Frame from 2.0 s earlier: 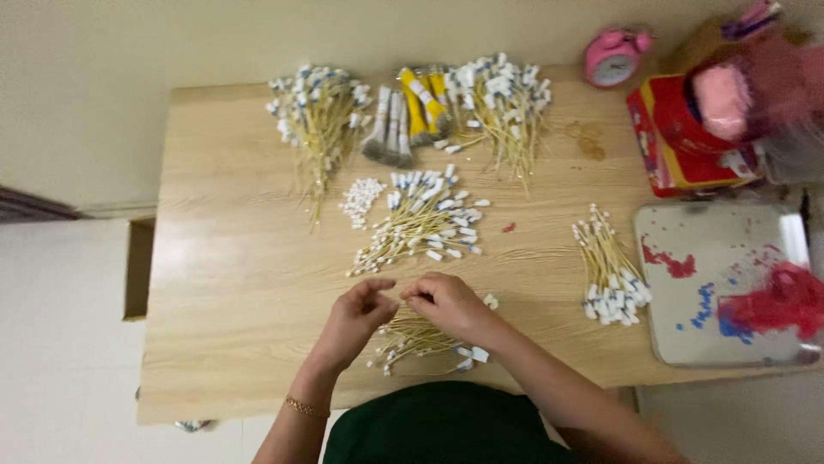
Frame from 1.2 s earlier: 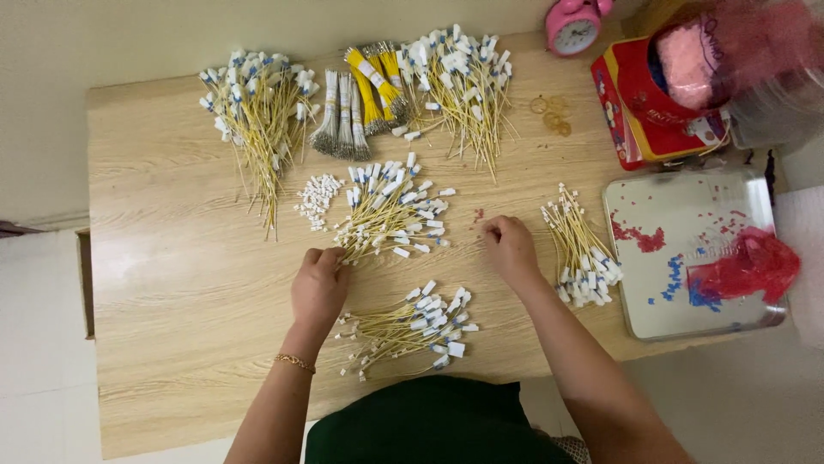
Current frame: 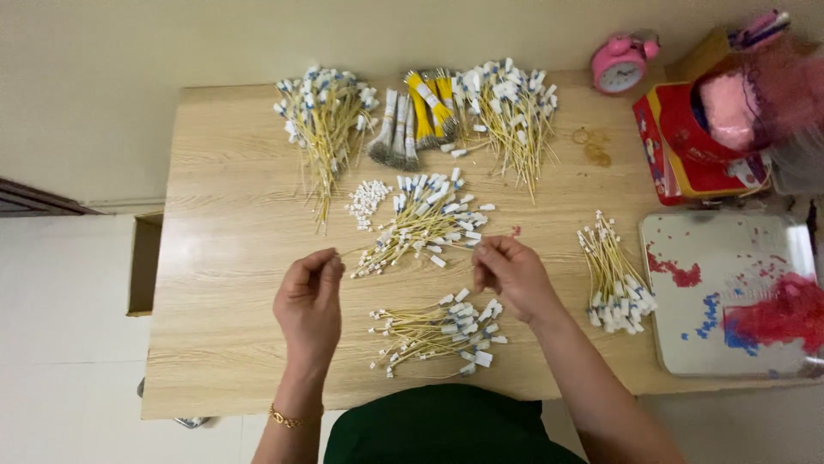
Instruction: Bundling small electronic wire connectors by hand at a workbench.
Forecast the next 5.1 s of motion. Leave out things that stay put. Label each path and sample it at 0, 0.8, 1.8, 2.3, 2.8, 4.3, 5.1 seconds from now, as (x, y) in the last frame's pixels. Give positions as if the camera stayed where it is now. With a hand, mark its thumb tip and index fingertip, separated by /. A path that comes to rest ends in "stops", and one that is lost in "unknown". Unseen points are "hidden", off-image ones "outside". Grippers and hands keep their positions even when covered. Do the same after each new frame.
yellow wire with white connectors: (393, 254) (434, 268) (404, 293) (405, 293) (405, 295) hidden hidden
left hand: (337, 258)/(334, 249) (386, 282)/(382, 267) (402, 298)/(395, 269) (396, 297)/(391, 267) (396, 298)/(389, 263) (390, 250)/(388, 240) (417, 257)/(412, 250)
right hand: (482, 251)/(481, 249) (410, 286)/(405, 278) (407, 292)/(399, 292) (405, 295)/(400, 293) (413, 300)/(403, 300) (508, 251)/(512, 249) (486, 263)/(488, 253)

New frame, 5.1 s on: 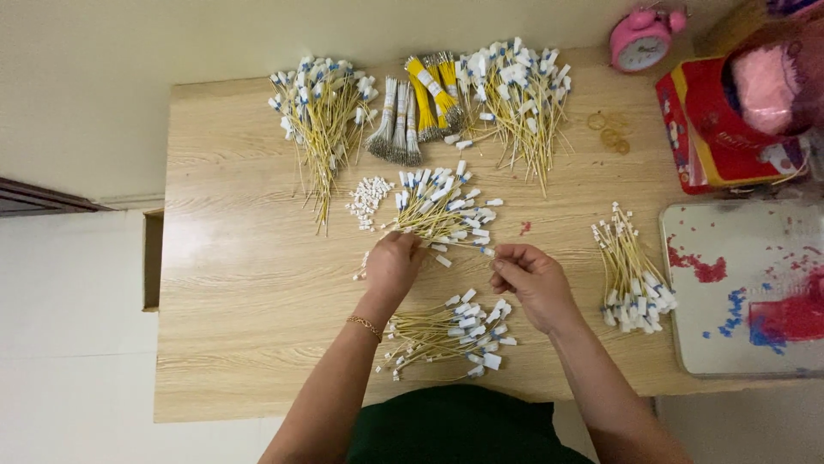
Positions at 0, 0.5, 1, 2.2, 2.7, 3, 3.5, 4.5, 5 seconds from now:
yellow wire with white connectors: (453, 245) (429, 259) (400, 303) (414, 319) (399, 321) (396, 318) (402, 314) hidden hidden
left hand: (424, 253)/(418, 246) (410, 264)/(405, 253) (397, 303)/(385, 280) (389, 318)/(379, 288) (392, 321)/(381, 289) (392, 316)/(381, 285) (397, 320)/(384, 284) (392, 262)/(389, 258) (417, 245)/(413, 238)
right hand: (496, 264)/(498, 252) (434, 283)/(430, 274) (404, 307)/(395, 307) (397, 331)/(396, 325) (399, 329)/(392, 330) (400, 327)/(393, 330) (411, 325)/(406, 313) (528, 238)/(532, 244) (535, 258)/(539, 258)

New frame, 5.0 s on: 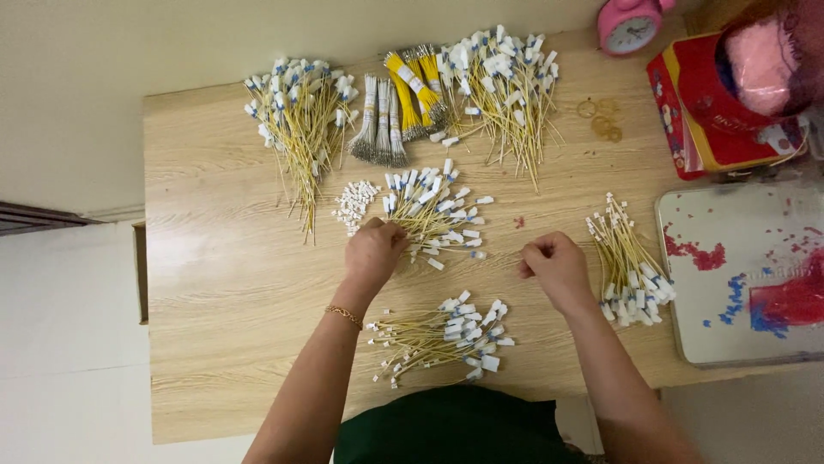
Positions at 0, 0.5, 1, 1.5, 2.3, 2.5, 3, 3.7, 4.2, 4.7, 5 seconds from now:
yellow wire with white connectors: (438, 246) (408, 252) (344, 305) (345, 318) (351, 331) (355, 330) (364, 324) (423, 328) hidden hidden hidden
left hand: (405, 244)/(401, 237) (364, 249)/(362, 243) (322, 288)/(323, 282) (335, 312)/(330, 284) (350, 328)/(344, 298) (350, 328)/(342, 296) (356, 326)/(349, 291) (374, 322)/(372, 325) (388, 238)/(384, 221) (389, 227)/(388, 223) (378, 227)/(370, 217)
right hand: (523, 254)/(527, 253) (469, 265)/(463, 256) (348, 337)/(341, 326) (342, 329)/(341, 326) (350, 343)/(345, 342) (352, 342)/(345, 341) (372, 340)/(370, 330) (501, 258)/(501, 254) (520, 233)/(526, 238) (526, 241)/(530, 240) (501, 243)/(503, 235)

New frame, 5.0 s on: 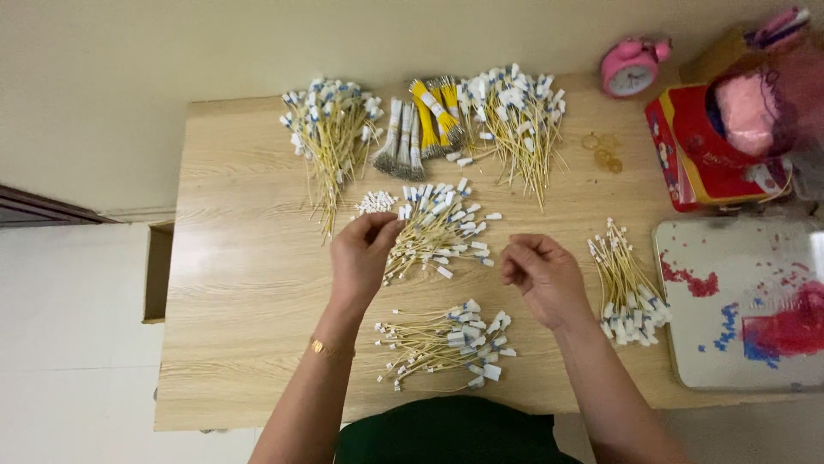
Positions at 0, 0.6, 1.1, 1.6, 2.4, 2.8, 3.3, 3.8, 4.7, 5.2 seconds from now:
yellow wire with white connectors: (435, 227) (392, 268) (386, 285) (393, 300) (394, 317) (396, 315) (410, 316) (435, 330) hidden hidden
yellow wire with white connectors: hidden hidden hidden hidden hidden hidden hidden hidden (447, 247) (414, 250)
left hand: (404, 227)/(397, 217) (348, 275)/(351, 261) (361, 284)/(366, 279) (375, 300)/(375, 278) (385, 320)/(380, 287) (386, 315)/(379, 279) (402, 326)/(403, 293) (396, 327)/(392, 324) (420, 250)/(417, 243) (368, 251)/(364, 235)
right hand: (515, 249)/(516, 242) (412, 289)/(406, 286) (396, 306)/(389, 296) (398, 312)/(395, 300) (397, 322)/(395, 319) (403, 321)/(396, 315) (409, 332)/(409, 323) (520, 254)/(523, 249) (515, 265)/(519, 255) (439, 280)/(441, 263)

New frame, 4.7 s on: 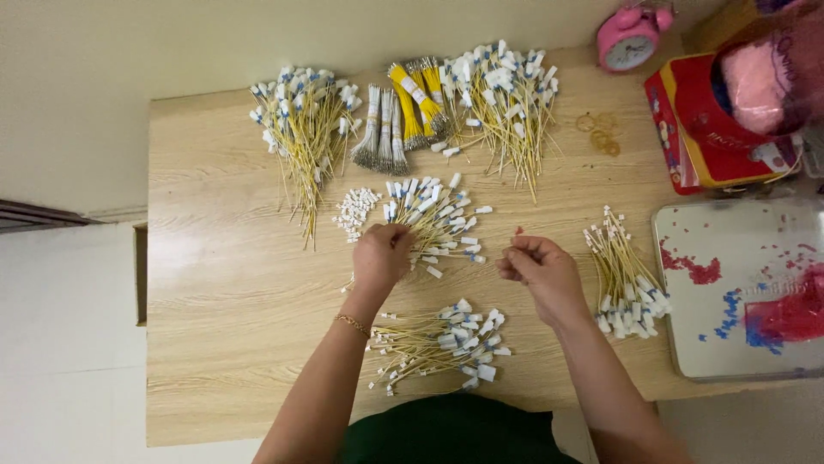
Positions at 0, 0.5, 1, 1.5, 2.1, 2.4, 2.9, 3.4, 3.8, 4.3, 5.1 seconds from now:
yellow wire with white connectors: (440, 236) (401, 246) (375, 276) (396, 299) (362, 312) (368, 311) (383, 301) (417, 322) hidden hidden hidden
left hand: (413, 240)/(409, 233) (353, 249)/(348, 232) (349, 305)/(334, 277) (344, 313)/(336, 280) (354, 308)/(346, 285) (352, 311)/(344, 283) (372, 305)/(367, 287) (374, 314)/(371, 310) (370, 252)/(362, 236) (364, 252)/(364, 246) (396, 238)/(392, 232)
right hand: (511, 254)/(515, 243) (429, 278)/(431, 260) (339, 317)/(337, 312) (348, 322)/(346, 319) (354, 322)/(347, 321) (377, 323)/(363, 315) (380, 314)/(374, 308) (514, 243)/(521, 250) (516, 237)/(524, 247) (500, 194)/(505, 191) (494, 250)/(494, 250)

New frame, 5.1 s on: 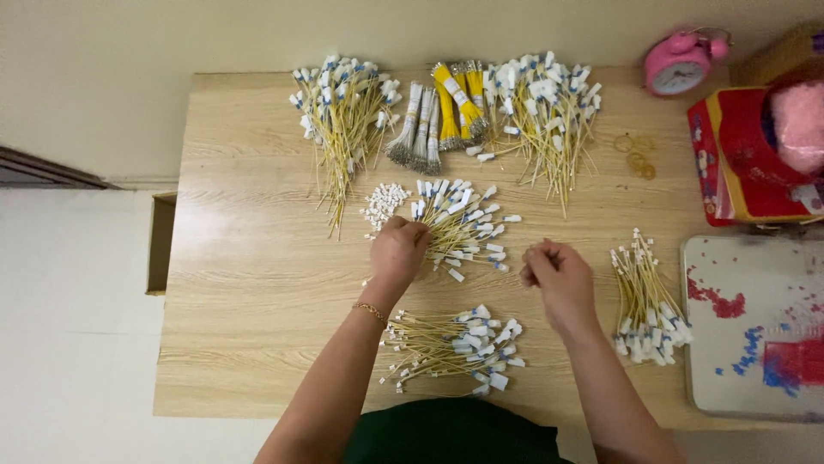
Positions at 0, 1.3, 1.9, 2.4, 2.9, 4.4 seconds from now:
yellow wire with white connectors: (453, 228) (413, 324) (420, 336) (425, 328) (446, 336) hidden
left hand: (429, 236)/(426, 230) (410, 325)/(399, 286) (420, 337)/(407, 294) (419, 335)/(410, 290) (399, 340)/(400, 332) (408, 253)/(407, 248)
right hand: (533, 258)/(533, 258) (415, 332)/(410, 333) (419, 342)/(414, 341) (426, 335)/(425, 326) (502, 284)/(498, 283) (521, 270)/(525, 257)

